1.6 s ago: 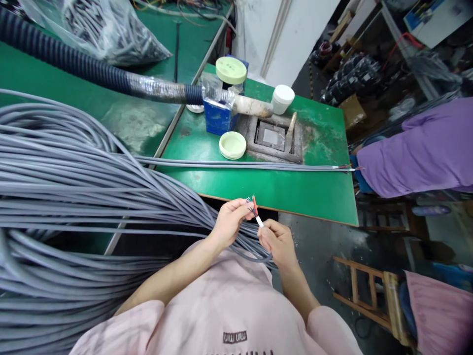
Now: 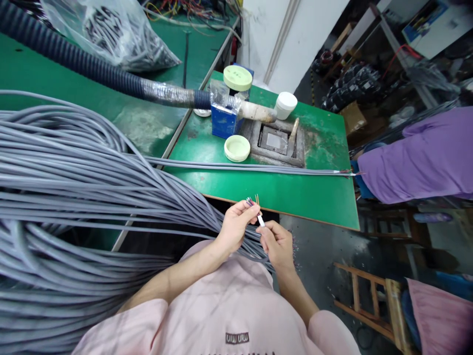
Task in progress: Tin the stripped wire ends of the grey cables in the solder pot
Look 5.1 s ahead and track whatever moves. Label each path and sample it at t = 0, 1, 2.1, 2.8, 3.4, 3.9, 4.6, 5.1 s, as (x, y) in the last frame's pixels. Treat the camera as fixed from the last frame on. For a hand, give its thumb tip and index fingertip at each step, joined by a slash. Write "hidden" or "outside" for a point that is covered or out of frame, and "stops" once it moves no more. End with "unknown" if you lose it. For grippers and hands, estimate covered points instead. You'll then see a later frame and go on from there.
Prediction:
grey cable with stripped end: (262, 223) (281, 232) (274, 199) (290, 196) (291, 196) (308, 204) hidden hidden
grey cable with stripped end: (260, 172) (260, 172) (260, 172) (260, 172) (260, 172) (260, 172) (260, 172) (296, 188)
left hand: (262, 206)/(258, 212) (249, 200)/(246, 185) (242, 195)/(241, 181) (242, 195)/(241, 183) (244, 196)/(242, 183) (244, 197)/(242, 184) (270, 182)/(271, 176) (280, 188)/(277, 189)
right hand: (261, 227)/(257, 235) (269, 185)/(261, 175) (242, 143)/(241, 144) (285, 137)/(283, 136) (281, 141)/(279, 140) (328, 150)/(317, 158) (301, 249)/(296, 249) (281, 216)/(272, 207)

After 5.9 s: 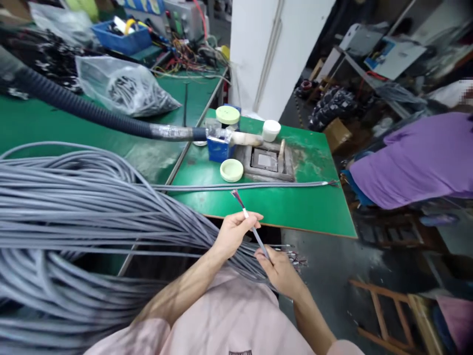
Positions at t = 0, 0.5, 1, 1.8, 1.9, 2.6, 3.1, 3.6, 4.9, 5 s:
grey cable with stripped end: (259, 240) (261, 245) (256, 238) (252, 236) (253, 236) (266, 253) (272, 257) (268, 255) (274, 201) (282, 200)
left hand: (258, 215)/(262, 220) (258, 226)/(262, 221) (254, 215)/(253, 212) (257, 215)/(249, 214) (257, 214)/(250, 212) (256, 221)/(255, 225) (263, 232)/(262, 236) (249, 218)/(246, 219) (233, 205)/(228, 210) (233, 204)/(229, 210)
right hand: (259, 256)/(254, 261) (258, 246)/(252, 257) (255, 240)/(250, 247) (253, 238)/(247, 243) (253, 238)/(247, 242) (261, 229)/(249, 235) (264, 225)/(259, 229) (254, 210)/(257, 219) (249, 157)/(252, 162) (261, 154)/(264, 160)

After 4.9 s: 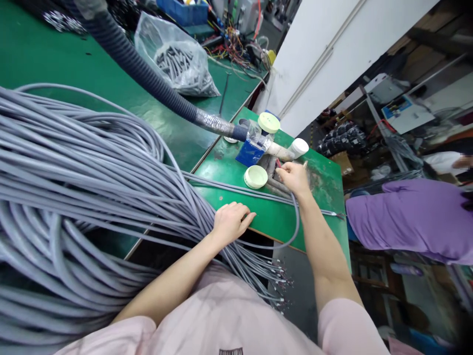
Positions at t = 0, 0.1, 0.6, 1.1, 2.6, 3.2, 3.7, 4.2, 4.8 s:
grey cable with stripped end: (297, 222) (304, 223) (302, 222) (305, 221) (303, 220) (302, 219) (289, 241) (277, 252) (274, 255)
left hand: (254, 213)/(246, 217) (255, 213)/(247, 217) (256, 213)/(248, 216) (256, 213)/(248, 217) (255, 213)/(248, 217) (256, 213)/(248, 217) (265, 217)/(263, 209) (266, 216)/(264, 213) (271, 220)/(268, 211)
right hand: (278, 170)/(279, 176) (290, 171)/(291, 177) (297, 175)/(297, 180) (297, 172)/(298, 178) (296, 174)/(297, 180) (295, 174)/(296, 180) (284, 201)/(280, 205) (276, 215)/(270, 219) (277, 243)/(266, 237)

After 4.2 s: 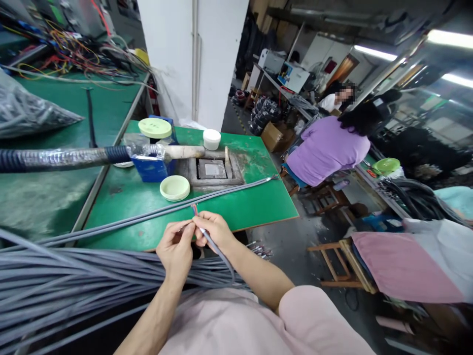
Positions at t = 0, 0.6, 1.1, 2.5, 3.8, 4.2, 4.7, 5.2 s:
grey cable with stripped end: (217, 249) (217, 253) (224, 273) (216, 271) (268, 197) (230, 192) (226, 190) (244, 174)
left hand: (191, 223)/(189, 221) (199, 224)/(196, 216) (223, 247)/(223, 261) (218, 247)/(223, 256) (174, 232)/(176, 230) stops
right hand: (194, 219)/(197, 224) (211, 242)/(206, 241) (215, 233)/(213, 241) (218, 228)/(216, 239) (237, 166)/(230, 163) (179, 166)/(178, 168) (171, 165)/(173, 169) (206, 151)/(206, 154)

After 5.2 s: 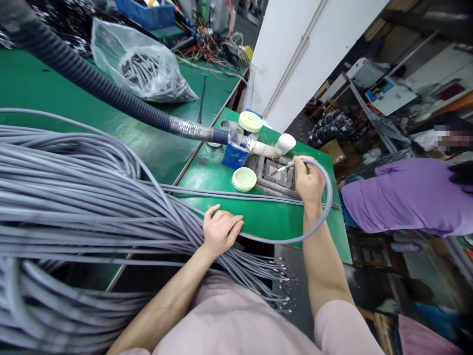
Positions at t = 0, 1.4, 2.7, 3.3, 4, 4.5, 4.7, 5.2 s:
grey cable with stripped end: (329, 197) (295, 274) (264, 264) (263, 266) (263, 270) (300, 283) hidden hidden
grey cable with stripped end: (262, 199) (262, 199) (262, 199) (262, 199) (262, 199) (262, 199) (262, 199) (286, 227)
left hand: (240, 221)/(243, 219) (260, 232)/(266, 228) (265, 247)/(267, 253) (269, 247)/(265, 259) (272, 247)/(263, 262) (269, 221)/(270, 210) (268, 214)/(268, 203) (281, 229)/(277, 228)
right hand: (298, 159)/(292, 161) (278, 256)/(277, 250) (274, 279)/(265, 277) (271, 280)/(267, 276) (268, 282)/(264, 277) (305, 294)/(298, 284) (290, 298)/(283, 287) (295, 250)/(281, 235)

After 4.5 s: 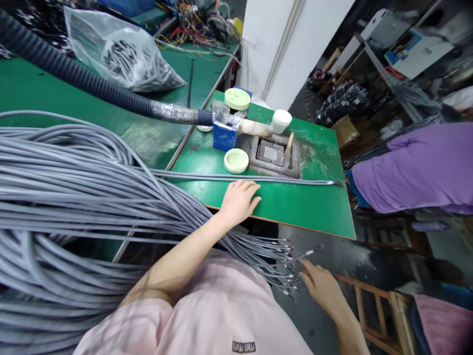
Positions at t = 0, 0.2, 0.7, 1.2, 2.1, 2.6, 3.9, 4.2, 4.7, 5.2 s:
grey cable with stripped end: (266, 180) (266, 180) (281, 204) (307, 231) (277, 246) (277, 239) (270, 237) (267, 237) (265, 237) (261, 237)
left hand: (260, 199)/(261, 188) (260, 193)/(260, 182) (270, 205)/(267, 205) (273, 234)/(275, 224) (272, 231)/(266, 243) (268, 223)/(267, 222) (261, 223)/(258, 221) (260, 222)/(261, 218) (259, 217)/(257, 218) (260, 213)/(253, 220)
right hand: (302, 268)/(296, 260) (287, 272)/(280, 262) (285, 224)/(273, 212) (301, 235)/(289, 235) (269, 244)/(264, 252) (276, 241)/(269, 250) (267, 240)/(263, 246) (264, 240)/(261, 246) (262, 240)/(259, 247) (259, 240)/(260, 249)

